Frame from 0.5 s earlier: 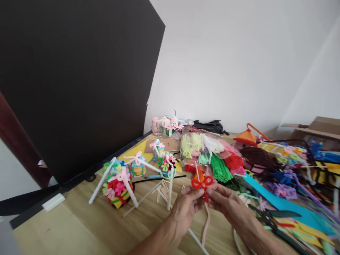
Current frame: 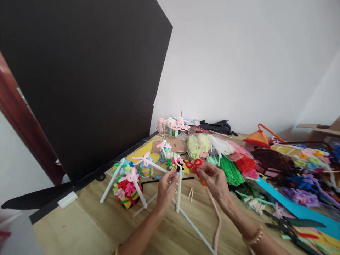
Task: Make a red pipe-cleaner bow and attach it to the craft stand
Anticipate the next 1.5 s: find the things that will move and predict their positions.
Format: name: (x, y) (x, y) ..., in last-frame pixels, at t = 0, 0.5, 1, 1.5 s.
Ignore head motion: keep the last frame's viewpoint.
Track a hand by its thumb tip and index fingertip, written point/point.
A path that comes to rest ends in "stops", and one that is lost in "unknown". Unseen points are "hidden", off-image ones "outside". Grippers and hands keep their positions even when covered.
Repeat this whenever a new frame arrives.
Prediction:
red pipe-cleaner bow: (194, 166) (188, 166) (185, 168) (184, 168)
white craft stand stick: (179, 191) (184, 194) stops
left hand: (181, 175)/(178, 172) (185, 175)/(184, 174) stops
right hand: (197, 169)/(198, 173) (190, 172)/(191, 175) (187, 175)/(187, 178) (187, 176)/(185, 178)

